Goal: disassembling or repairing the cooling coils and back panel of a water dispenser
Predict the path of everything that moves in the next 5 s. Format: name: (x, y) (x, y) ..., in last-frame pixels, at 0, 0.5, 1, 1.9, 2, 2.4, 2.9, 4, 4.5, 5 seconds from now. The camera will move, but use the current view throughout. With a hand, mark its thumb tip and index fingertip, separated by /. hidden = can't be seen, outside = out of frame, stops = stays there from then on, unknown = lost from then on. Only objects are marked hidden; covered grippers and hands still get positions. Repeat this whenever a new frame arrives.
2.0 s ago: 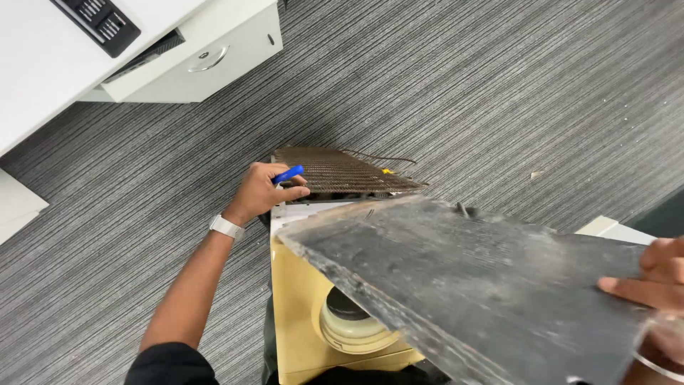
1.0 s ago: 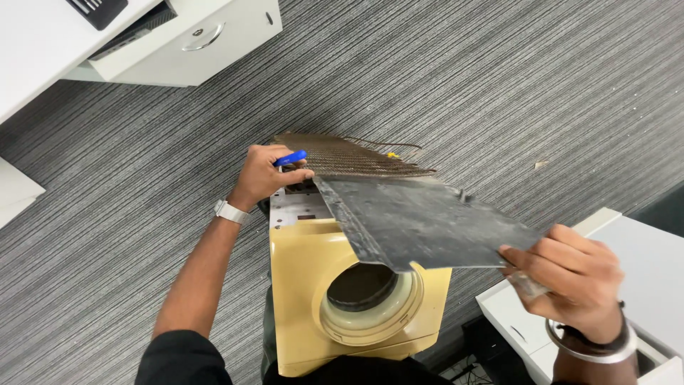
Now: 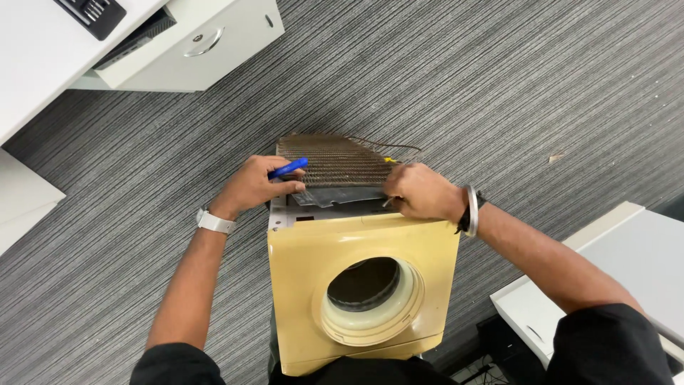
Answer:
brown wire condenser coil grid: (335, 163) (328, 168) (330, 171) (331, 166) (330, 166) (331, 175) (334, 173) (348, 194) (338, 203) (331, 208)
blue-handled screwdriver: (286, 168) (288, 195) (270, 204) (265, 168) (262, 166) (260, 171) (268, 174) (208, 195) (199, 359) outside
small metal bracket: (389, 201) (379, 201) (400, 188) (415, 163) (413, 167) (409, 176) (405, 173) (402, 171) (386, 162) (380, 151)
left hand: (302, 190)/(299, 177) (302, 207)/(301, 184) (287, 213)/(292, 196) (278, 174)/(281, 171) (279, 172)/(280, 170) (278, 173)/(279, 179) (282, 177)/(273, 186) (225, 192)/(233, 186) (216, 342)/(227, 345) (358, 374)/(345, 364)
right hand: (395, 205)/(397, 201) (386, 206)/(387, 200) (381, 204)/(385, 198) (402, 169)/(406, 170) (398, 172)/(405, 179) (400, 182)/(400, 182) (394, 180)/(395, 183) (392, 176)/(388, 176) (375, 171)/(375, 173) (371, 152)/(369, 156)

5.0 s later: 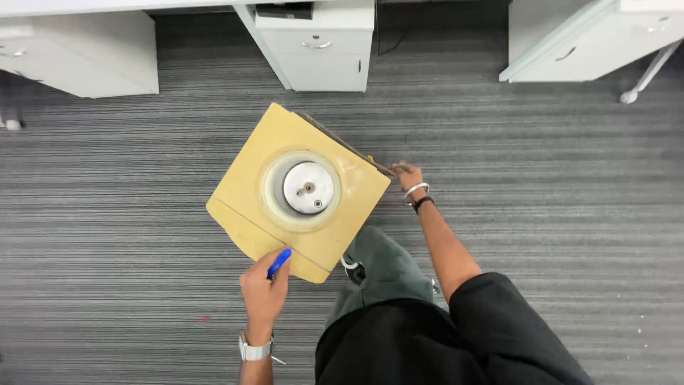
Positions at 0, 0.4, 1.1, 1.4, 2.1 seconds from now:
brown wire condenser coil grid: (342, 144) (323, 117) stops
blue-handled screwdriver: (278, 264) (316, 264) (387, 171) (361, 172) (353, 180)
small metal bracket: (401, 168) (406, 130) (381, 136) (367, 163) hidden
left hand: (288, 257)/(284, 246) (322, 253)/(313, 248) (394, 168)/(397, 168) (372, 171)/(375, 172) (382, 205)/(376, 202)
right hand: (394, 164)/(391, 166) (402, 128)/(398, 140) (379, 143)/(385, 147) (368, 165)/(368, 166) (340, 169)/(340, 168)

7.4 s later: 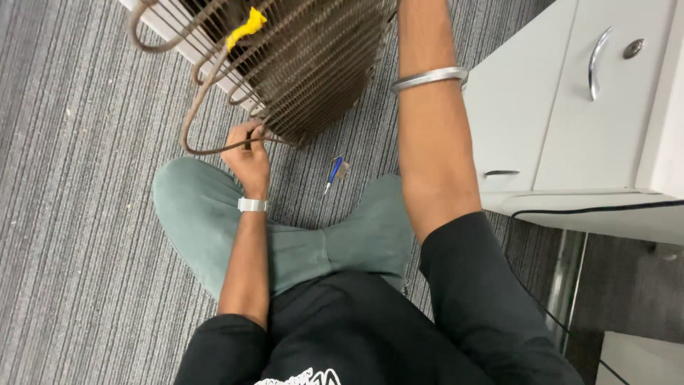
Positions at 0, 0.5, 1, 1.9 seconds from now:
brown wire condenser coil grid: (299, 64) (299, 64) (299, 64) (301, 89)
left hand: (261, 126)/(262, 124) (289, 133)/(265, 114) (280, 132)/(273, 131) (288, 140)/(285, 141)

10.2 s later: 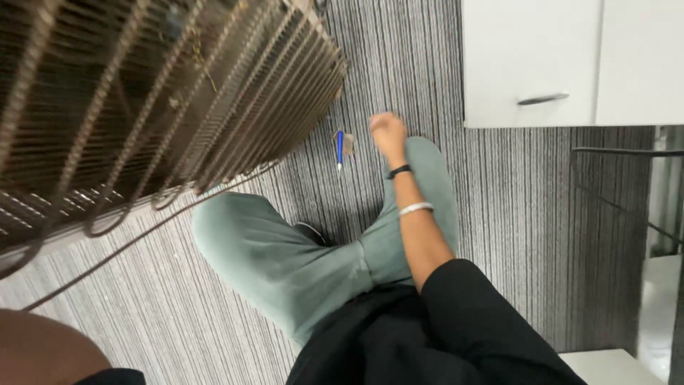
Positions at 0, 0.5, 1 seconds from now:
right hand: (376, 120)/(373, 117) (330, 143)/(330, 135) (367, 81)/(360, 76)

